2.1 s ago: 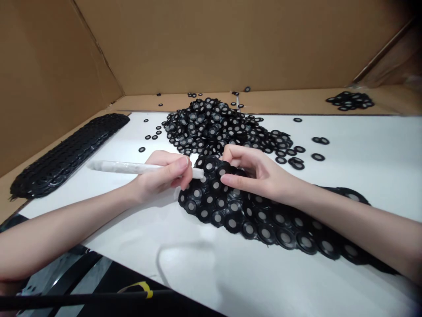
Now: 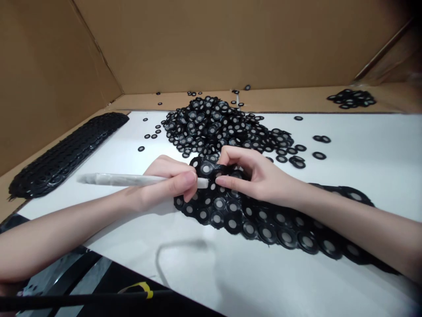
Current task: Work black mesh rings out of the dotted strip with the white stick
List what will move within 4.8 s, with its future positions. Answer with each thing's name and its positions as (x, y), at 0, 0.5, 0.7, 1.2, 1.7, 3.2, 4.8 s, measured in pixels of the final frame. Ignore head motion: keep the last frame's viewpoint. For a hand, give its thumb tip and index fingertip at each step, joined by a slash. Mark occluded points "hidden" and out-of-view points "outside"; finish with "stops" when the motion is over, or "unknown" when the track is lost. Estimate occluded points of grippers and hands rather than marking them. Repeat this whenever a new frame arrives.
white stick: (143, 180) (152, 184) (154, 184) (155, 193) (159, 182) (171, 181) (139, 143)
black dotted strip of mesh rings: (277, 219) (277, 219) (277, 220) (277, 220) (278, 221) (278, 207) (281, 206)
left hand: (202, 174)/(182, 204) (205, 175)/(190, 203) (206, 177)/(191, 202) (206, 183)/(193, 204) (208, 179)/(187, 200) (213, 195)/(212, 193) (180, 137)/(174, 141)
right hand: (215, 181)/(229, 175) (215, 179)/(219, 177) (214, 179)/(217, 177) (213, 187)/(221, 178) (216, 186)/(226, 181) (229, 210)/(238, 230) (230, 210)/(251, 233)

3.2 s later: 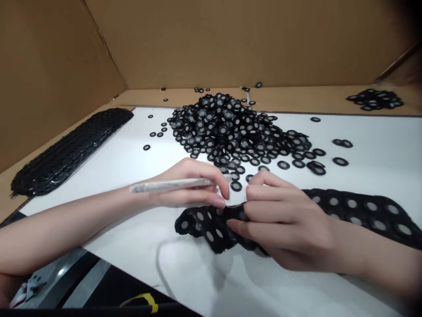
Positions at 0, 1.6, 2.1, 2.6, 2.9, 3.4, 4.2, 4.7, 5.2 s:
white stick: (181, 184) (147, 143) outside (35, 165) (96, 168) (148, 186) (142, 211) (144, 209) (149, 208)
black dotted strip of mesh rings: (303, 220) (307, 219) (310, 227) (314, 236) (297, 225) (290, 218) (294, 229) (293, 229) (286, 231)
left hand: (227, 202)/(225, 199) (192, 137)/(184, 141) (55, 127)/(55, 130) unknown
right hand: (244, 219)/(254, 243) (246, 220)/(270, 247) (245, 216)/(264, 242) (237, 208)/(235, 217) (227, 184)/(226, 185) (218, 196)/(222, 179) (225, 202)/(227, 189) (217, 209)/(224, 193) (211, 210)/(219, 187)

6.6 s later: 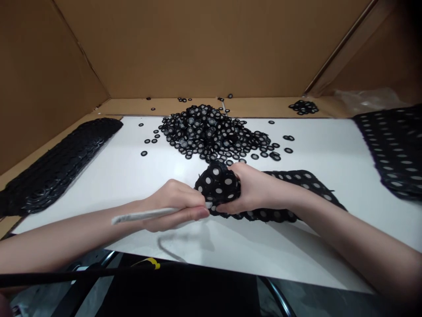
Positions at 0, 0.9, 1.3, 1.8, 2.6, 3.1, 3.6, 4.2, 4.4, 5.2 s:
white stick: (162, 212) (162, 221) (158, 185) (154, 170) (157, 177) (148, 185) (152, 188) (147, 188) (144, 183) (151, 195)
black dotted strip of mesh rings: (267, 198) (267, 202) (266, 201) (257, 197) (255, 198) (256, 197) (258, 197) (258, 195) (257, 196) (261, 197)
left hand: (207, 210)/(189, 223) (208, 222)/(182, 229) (200, 196)/(174, 212) (189, 167)/(175, 184) (192, 175)/(174, 190) (189, 182)/(172, 200) (191, 187)/(170, 201) (188, 182)/(175, 200) (185, 181)/(169, 199) (193, 193)/(173, 208)
right hand: (220, 210)/(221, 201) (220, 220)/(233, 208) (213, 215)/(218, 193) (198, 175)/(201, 176) (202, 177)/(202, 178) (201, 186)/(202, 182) (207, 186)/(204, 187) (201, 194)/(202, 179) (201, 194)/(202, 185) (204, 198)/(204, 194)

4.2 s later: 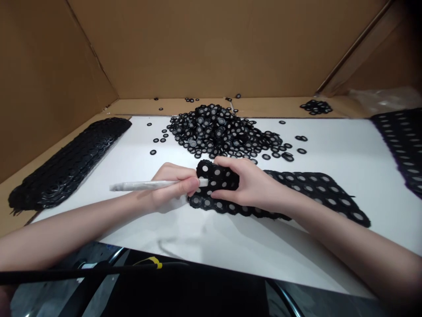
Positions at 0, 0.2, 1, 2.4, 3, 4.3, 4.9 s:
white stick: (159, 185) (156, 181) (163, 192) (165, 203) (164, 176) (162, 175) (157, 177)
left hand: (201, 180)/(187, 198) (198, 179)/(180, 197) (205, 192)/(185, 206) (207, 203)/(188, 215) (202, 188)/(179, 204) (198, 176)/(177, 190) (197, 177)/(180, 194)
right hand: (211, 193)/(212, 178) (211, 194)/(213, 184) (215, 197)/(215, 193) (215, 205)/(227, 202) (219, 205)/(231, 199) (205, 180)/(210, 183) (203, 188)/(218, 186)

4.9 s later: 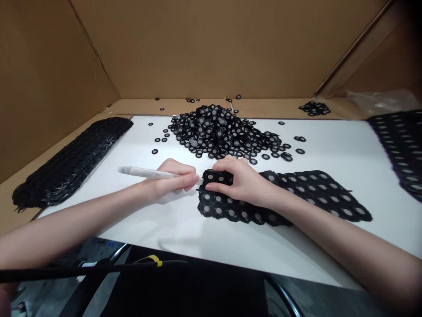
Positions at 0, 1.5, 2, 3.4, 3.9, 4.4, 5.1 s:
white stick: (160, 175) (166, 184) (166, 186) (165, 192) (157, 157) (142, 153) (141, 153)
black dotted strip of mesh rings: (280, 196) (281, 197) (283, 198) (286, 198) (288, 196) (290, 201) (335, 211)
left hand: (200, 176)/(183, 192) (206, 186)/(186, 201) (207, 190)/(185, 201) (206, 195)/(182, 203) (189, 159)/(180, 173) (140, 141)/(150, 142) (291, 163)/(280, 126)
right hand: (205, 186)/(219, 184) (209, 195)/(227, 191) (210, 194)/(224, 191) (214, 201)/(221, 197) (209, 203)/(219, 194) (210, 179)/(210, 183) unknown

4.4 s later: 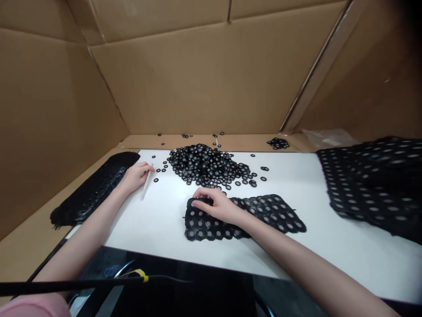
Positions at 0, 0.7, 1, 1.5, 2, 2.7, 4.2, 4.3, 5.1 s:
black dotted strip of mesh rings: (243, 217) (247, 219) (261, 212) (198, 220) (202, 215) (201, 217) (200, 220) (200, 220) (198, 215)
left hand: (147, 172)/(154, 172) (229, 194)/(230, 170) (235, 191)/(239, 182) (165, 282)/(180, 275) (213, 178)/(215, 166) (212, 179)/(211, 176) (214, 172)/(215, 177) (214, 173)/(214, 177) (203, 151)/(205, 156)
right hand: (193, 202)/(195, 204) (281, 212)/(249, 221) (303, 218)/(246, 205) (200, 171)/(200, 170) (208, 176)/(211, 181) (212, 179)/(212, 176) (212, 179)/(218, 159) (212, 180)/(217, 158) (210, 177)/(214, 160)

